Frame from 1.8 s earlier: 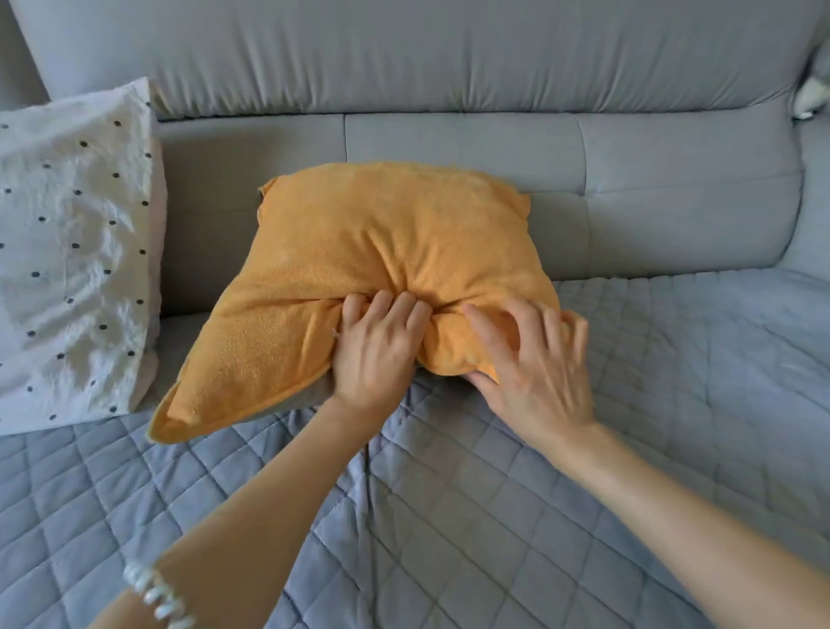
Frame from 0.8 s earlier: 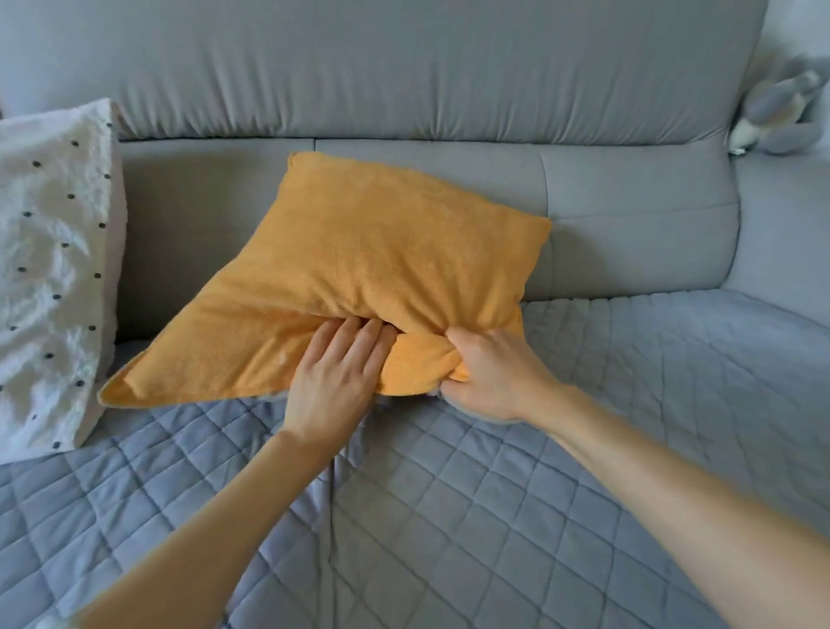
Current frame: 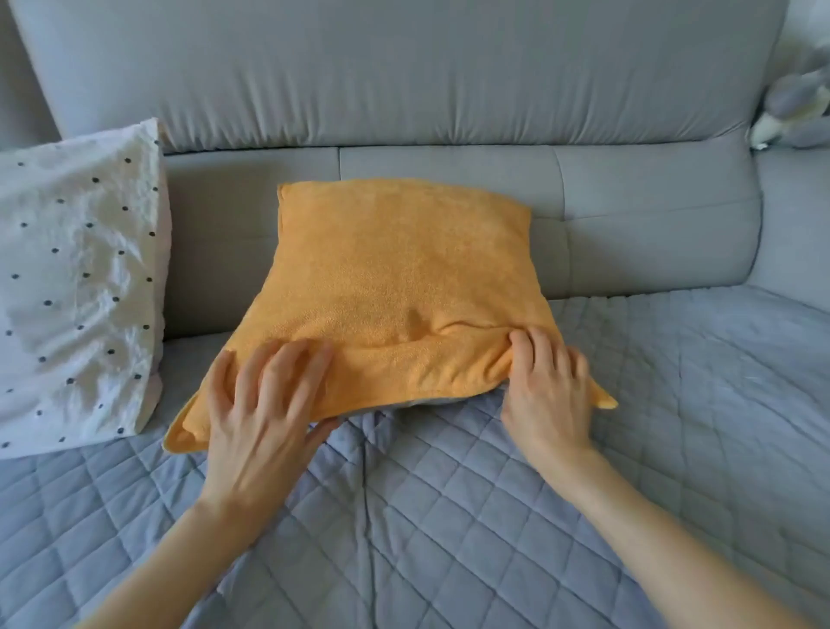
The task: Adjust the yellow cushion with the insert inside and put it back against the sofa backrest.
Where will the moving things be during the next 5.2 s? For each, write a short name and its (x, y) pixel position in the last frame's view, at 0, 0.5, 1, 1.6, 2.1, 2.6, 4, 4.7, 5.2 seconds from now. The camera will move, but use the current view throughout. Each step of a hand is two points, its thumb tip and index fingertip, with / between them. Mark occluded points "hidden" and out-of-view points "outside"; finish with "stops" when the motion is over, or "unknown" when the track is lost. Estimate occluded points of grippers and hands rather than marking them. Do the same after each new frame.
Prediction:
yellow cushion: (399, 298) (400, 282) (393, 346) (391, 329) (392, 341) (438, 392) (398, 322) (405, 330) (396, 308)
left hand: (333, 410)/(316, 342) (306, 370)/(314, 354) (304, 470)/(288, 394) (289, 453)/(299, 400) (209, 546)/(235, 500) outside (363, 411)/(378, 388) (357, 424)/(364, 358) (352, 422)/(372, 400)
right hand: (524, 379)/(522, 336) (498, 371)/(501, 334) (552, 449)/(523, 406) (530, 441)/(521, 404) (555, 547)/(551, 470) (503, 463)/(488, 394) (497, 400)/(484, 379) (483, 428)/(487, 358) (514, 406)/(496, 382)

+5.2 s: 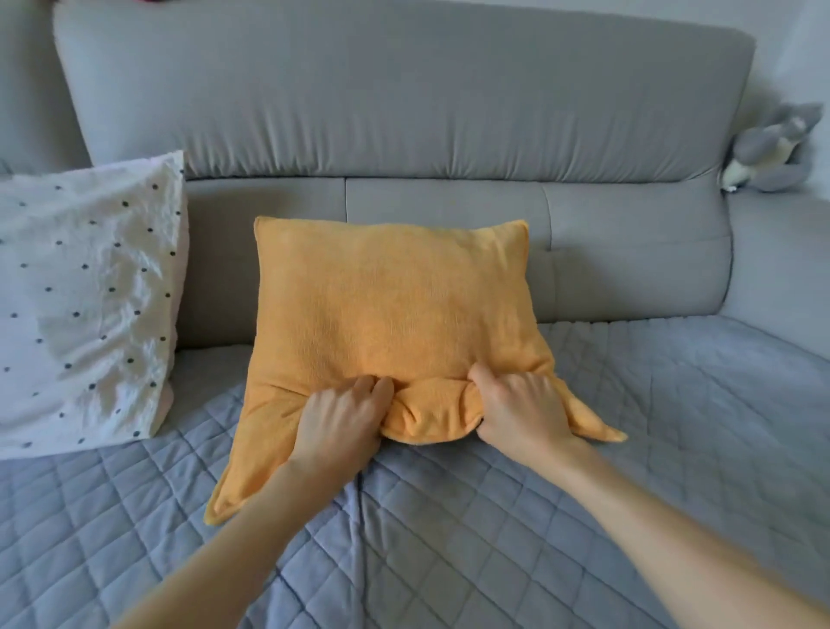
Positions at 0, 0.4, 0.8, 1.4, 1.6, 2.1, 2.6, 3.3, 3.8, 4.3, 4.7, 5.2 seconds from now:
yellow cushion: (396, 327) (407, 362) (402, 346) (445, 376) (454, 393) (472, 389) (480, 346) (473, 350) (468, 320) (473, 434) (479, 491) (470, 442)
left hand: (352, 430)/(371, 410) (320, 490)/(287, 399) (293, 457)/(303, 423) (485, 554)/(513, 452) (523, 596)/(599, 563) (363, 575)/(386, 407) (431, 422)/(449, 379) (402, 479)/(394, 368) (417, 366)/(420, 356) outside/(396, 550) (395, 360)/(405, 332) (457, 380)/(443, 385)
right hand: (500, 420)/(484, 397) (505, 463)/(537, 381) (521, 441)/(518, 395) (617, 397)/(614, 349) (562, 462)/(565, 415) (598, 452)/(622, 384) (534, 466)/(557, 364) (513, 466)/(548, 357) (525, 375)/(523, 362) (557, 616)/(569, 515) (546, 349)/(543, 286) (487, 396)/(489, 404)

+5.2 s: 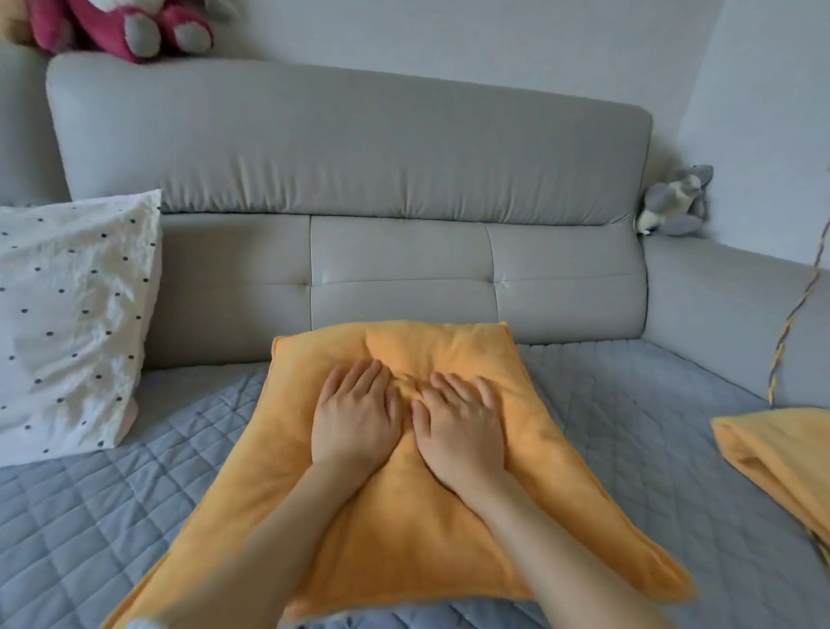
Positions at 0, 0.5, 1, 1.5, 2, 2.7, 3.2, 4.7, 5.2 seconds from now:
yellow cushion: (405, 447) (405, 466) (415, 447) (420, 427) (401, 454) (412, 481) (402, 476) (529, 260) (535, 256)
left hand: (391, 392)/(384, 398) (403, 385)/(387, 348) (409, 368)/(409, 349) (415, 335)/(410, 325) (388, 259)/(376, 212) (295, 358)/(284, 316) (296, 421)/(267, 391) (489, 311)/(457, 273) (454, 342)/(458, 301)
right hand: (416, 405)/(422, 414) (423, 378)/(424, 358) (437, 328)/(435, 320) (486, 242)/(483, 224) (436, 402)/(431, 351) (530, 315)/(544, 277) (508, 431)/(535, 389) (575, 285)/(604, 270) (521, 314)/(533, 287)

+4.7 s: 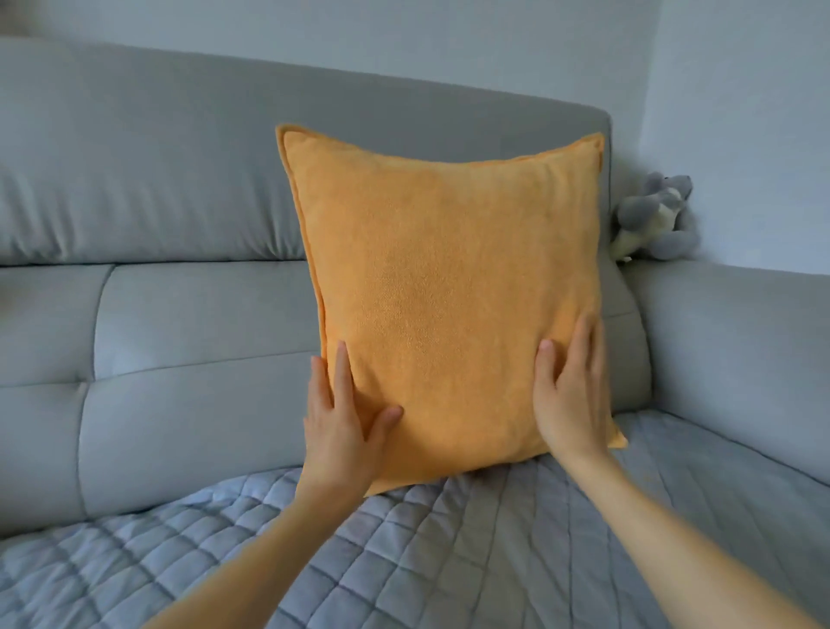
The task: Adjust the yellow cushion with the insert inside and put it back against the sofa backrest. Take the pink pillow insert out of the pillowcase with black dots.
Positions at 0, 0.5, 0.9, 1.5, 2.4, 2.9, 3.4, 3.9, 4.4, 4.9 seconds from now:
left hand: (400, 400)/(337, 336) (259, 519)/(282, 406) unknown
right hand: (542, 342)/(586, 312) (431, 421)/(460, 356) unknown

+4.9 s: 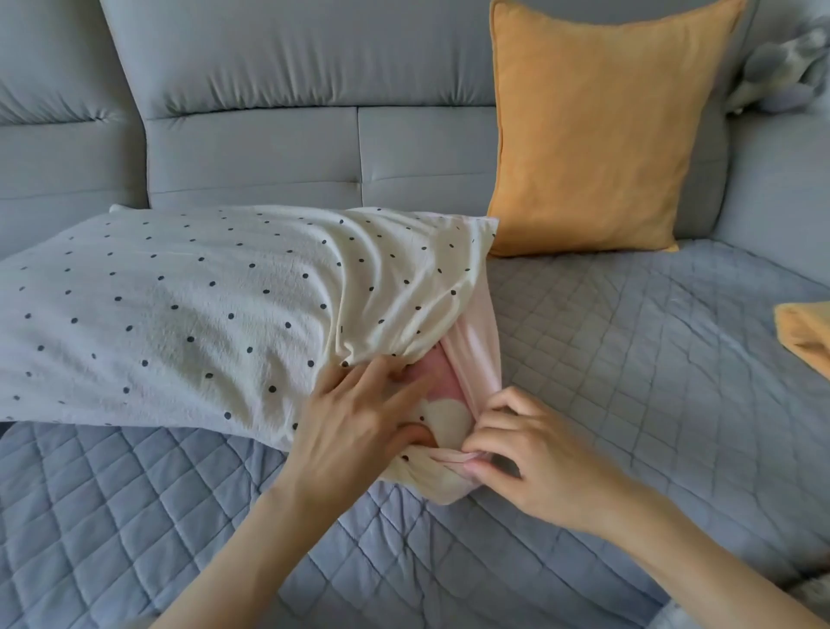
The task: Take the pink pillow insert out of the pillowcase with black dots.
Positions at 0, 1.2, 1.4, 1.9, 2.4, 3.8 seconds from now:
white pillowcase with black dots: (240, 324) (185, 311) (150, 279) (153, 166) (232, 179) (235, 59)
pink patterned pillow insert: (441, 396) (415, 411) (404, 413) (414, 392) (439, 368) (445, 300)
left hand: (424, 421)/(428, 387) (380, 434)/(390, 437) (407, 363)/(400, 314) (481, 261)/(505, 186) (484, 223)/(440, 231) (491, 198)/(461, 205)
right hand: (462, 460)/(464, 464) (439, 329)/(455, 296) (479, 296)/(458, 275) (481, 245)/(428, 275) (456, 271)/(455, 224) (461, 195)/(434, 215)

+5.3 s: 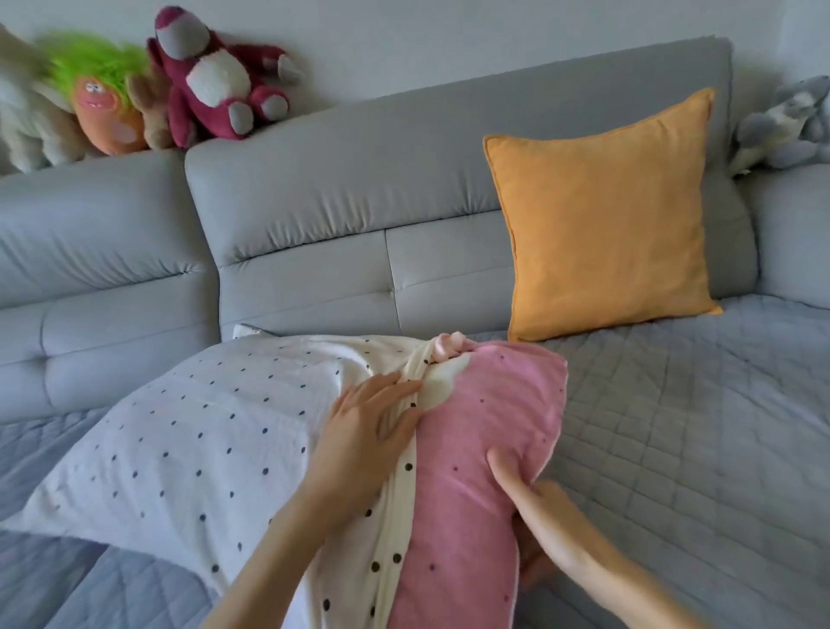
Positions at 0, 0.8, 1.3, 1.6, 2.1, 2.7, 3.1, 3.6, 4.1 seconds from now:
white pillowcase with black dots: (233, 460) (174, 502) (192, 466) (197, 476) (148, 421) (226, 330) (270, 362) (304, 346) (401, 370)
pink patterned pillow insert: (473, 467) (439, 466) (472, 420) (475, 426) (456, 343) (548, 346) (548, 376) (533, 329) (630, 414)
left hand: (420, 405)/(423, 377) (323, 504)/(325, 487) (318, 432)/(315, 428) (370, 468)/(350, 427) (228, 371)/(259, 327) (336, 217)/(357, 191) (394, 266)/(424, 243) (298, 255)/(326, 248) (514, 458)/(493, 426)
right hand: (486, 451)/(480, 503) (447, 449)/(447, 460) (526, 380)/(553, 388) (458, 587)/(468, 461) (432, 258)/(405, 225) (425, 216)/(424, 210) (480, 233)/(524, 258) (633, 141)/(667, 176) (580, 436)/(569, 408)

